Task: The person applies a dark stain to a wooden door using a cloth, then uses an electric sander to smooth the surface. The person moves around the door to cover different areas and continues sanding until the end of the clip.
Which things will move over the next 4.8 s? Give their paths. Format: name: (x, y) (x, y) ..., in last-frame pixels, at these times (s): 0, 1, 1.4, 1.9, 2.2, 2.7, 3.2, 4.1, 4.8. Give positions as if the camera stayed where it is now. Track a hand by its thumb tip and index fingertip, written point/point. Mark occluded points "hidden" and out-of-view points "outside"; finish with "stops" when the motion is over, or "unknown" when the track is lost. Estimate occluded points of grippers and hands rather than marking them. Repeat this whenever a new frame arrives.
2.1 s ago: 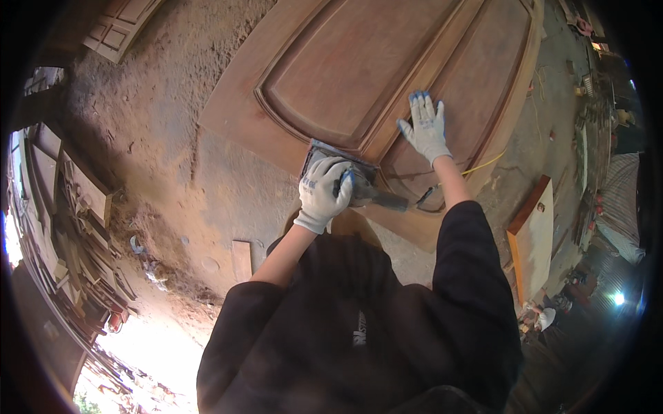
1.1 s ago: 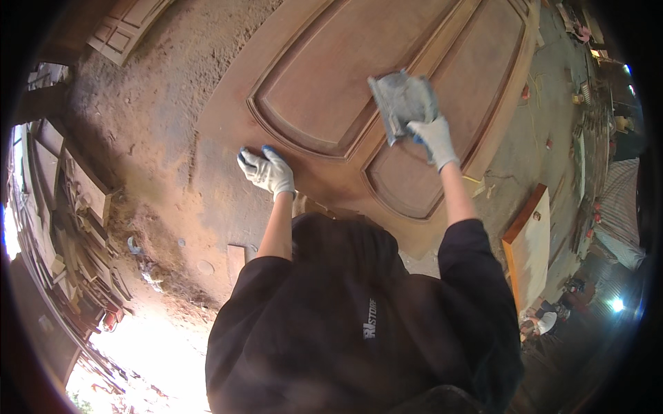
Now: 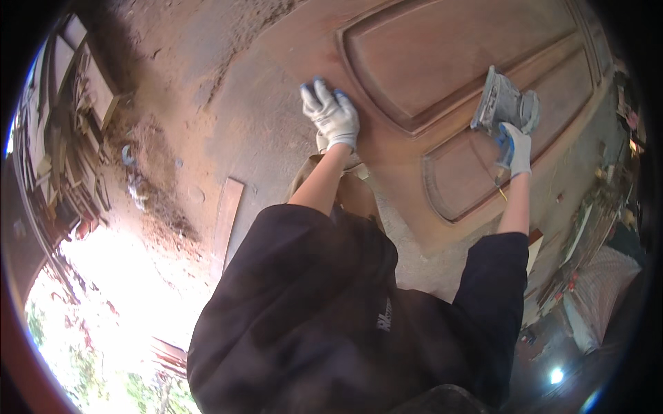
grey electric sander with yellow cord: (504, 106) (325, 50) (355, 113) (354, 83) (381, 134) (323, 34) (382, 144) (361, 134) (463, 242)
left hand: (337, 94)/(316, 79) (324, 13)/(326, 14) (366, 86)/(367, 85) (368, 46)/(366, 48) (400, 112)/(401, 113) outside (404, 132)/(404, 131) (350, 104)/(351, 100) (463, 229)/(464, 223)
right hand: (500, 124)/(498, 125) (335, 77)/(353, 65) (363, 143)/(381, 128) (364, 114)/(377, 107) (390, 168)/(406, 154) (342, 56)/(352, 47) (385, 181)/(404, 157) (369, 165)/(386, 134) (466, 256)/(474, 240)

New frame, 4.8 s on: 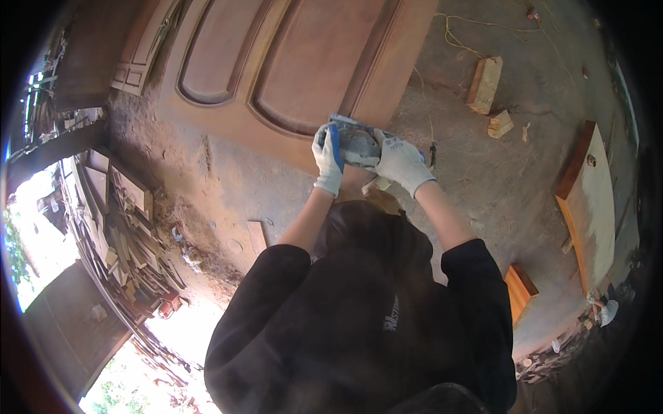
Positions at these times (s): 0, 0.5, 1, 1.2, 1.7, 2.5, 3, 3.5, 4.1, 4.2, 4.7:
grey electric sander with yellow cord: (354, 143) (389, 57) (413, 28) outside outside outside hidden hidden hidden hidden hidden
left hand: (329, 127)/(333, 122) (383, 36)/(360, 30) (419, 29)/(400, 5) outside outside outside unknown
right hand: (377, 158)/(378, 134) (390, 77)/(401, 63) (492, 104)/(497, 96) (536, 122)/(539, 126) (521, 85)/(521, 89) (530, 44)/(530, 47) outside unknown

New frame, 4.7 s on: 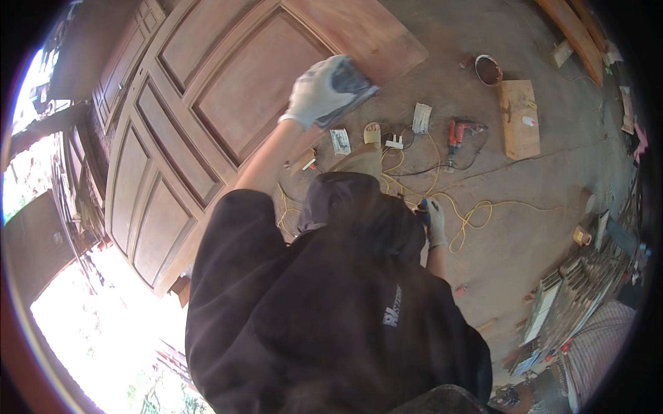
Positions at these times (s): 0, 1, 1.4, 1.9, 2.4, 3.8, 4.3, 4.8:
grey electric sander with yellow cord: (347, 88) (371, 59) (360, 12) (394, 57) (375, 35) (345, 80) outside (374, 4)
left hand: (353, 95)/(346, 58) (378, 70)/(355, 42) (368, 7)/outside (408, 71)/(384, 43) (388, 40)/(361, 19) (372, 75)/(345, 57) outside outside/(338, 5)
right hand: (426, 198)/(424, 200) (451, 85)/(444, 82) (443, 53)/(435, 46) (429, 51)/(418, 49) (427, 21)/(418, 20) (375, 77)/(353, 58) (417, 4)/outside outside

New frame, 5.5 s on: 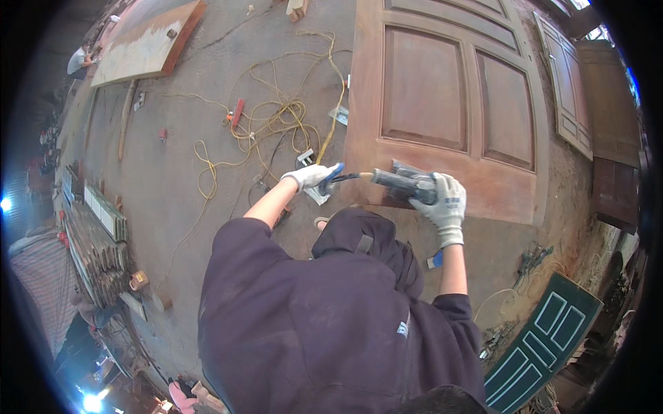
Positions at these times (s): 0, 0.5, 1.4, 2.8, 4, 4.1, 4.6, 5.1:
grey electric sander with yellow cord: (412, 184) (428, 201) (552, 204) (528, 202) (536, 206) (536, 196) (522, 221) (539, 203)
left hand: (342, 168)/(330, 187) (328, 284)/(333, 296) (444, 247)/(437, 247) (516, 209)/(518, 193) (526, 216)/(527, 197) (526, 204)/(526, 187) (507, 228)/(509, 208) (530, 211)/(533, 195)
right hand: (416, 202)/(436, 176) (429, 213)/(434, 192) (553, 204)/(562, 196) (534, 211)/(541, 198) (538, 213)/(547, 198) (540, 203)/(547, 190) (526, 229)/(535, 216) (541, 209)/(551, 196)

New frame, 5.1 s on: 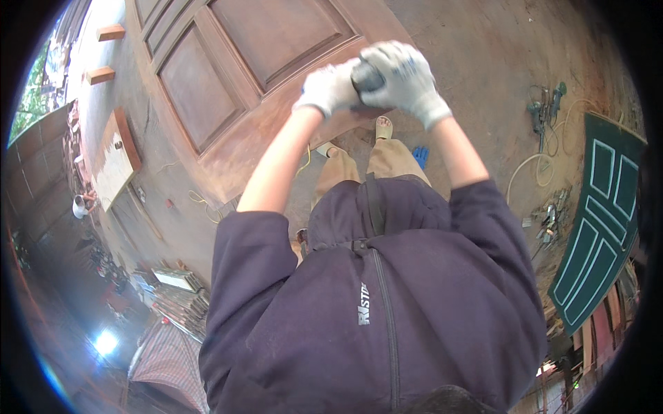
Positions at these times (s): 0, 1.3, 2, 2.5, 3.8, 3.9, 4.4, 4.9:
grey electric sander with yellow cord: (366, 80) (254, 156) (250, 147) (296, 114) (211, 216) (206, 218) (228, 186) (355, 100)
left hand: (365, 99)/(361, 72) (251, 182)/(245, 177) (251, 170)/(246, 167) (283, 140)/(274, 124) (224, 222)/(211, 204) (217, 226)/(205, 210) (239, 189)/(228, 172) (353, 111)/(343, 88)
right hand: (367, 89)/(366, 57) (390, 121)/(391, 93) (421, 125)/(435, 100) (345, 171)/(337, 154) (215, 226)/(199, 217) (209, 229)/(194, 220) (228, 201)/(215, 186) (356, 116)/(335, 80)

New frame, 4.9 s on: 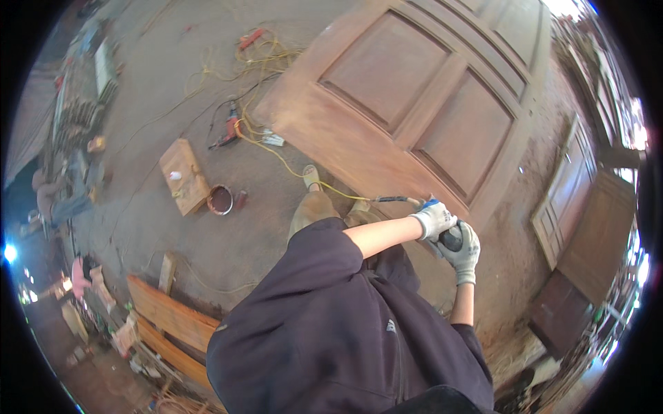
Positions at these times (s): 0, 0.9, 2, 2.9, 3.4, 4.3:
grey electric sander with yellow cord: (448, 236) (393, 158) (481, 97) (481, 106) (497, 154) (469, 88)
left hand: (437, 236)/(447, 221) (383, 186)/(379, 153) (331, 66)/(315, 44) stops
right hand: (440, 242)/(459, 222) (373, 165)/(411, 166) (483, 104)/(481, 107) (483, 113)/(481, 117) (498, 159)/(498, 161) (454, 95)/(478, 100)

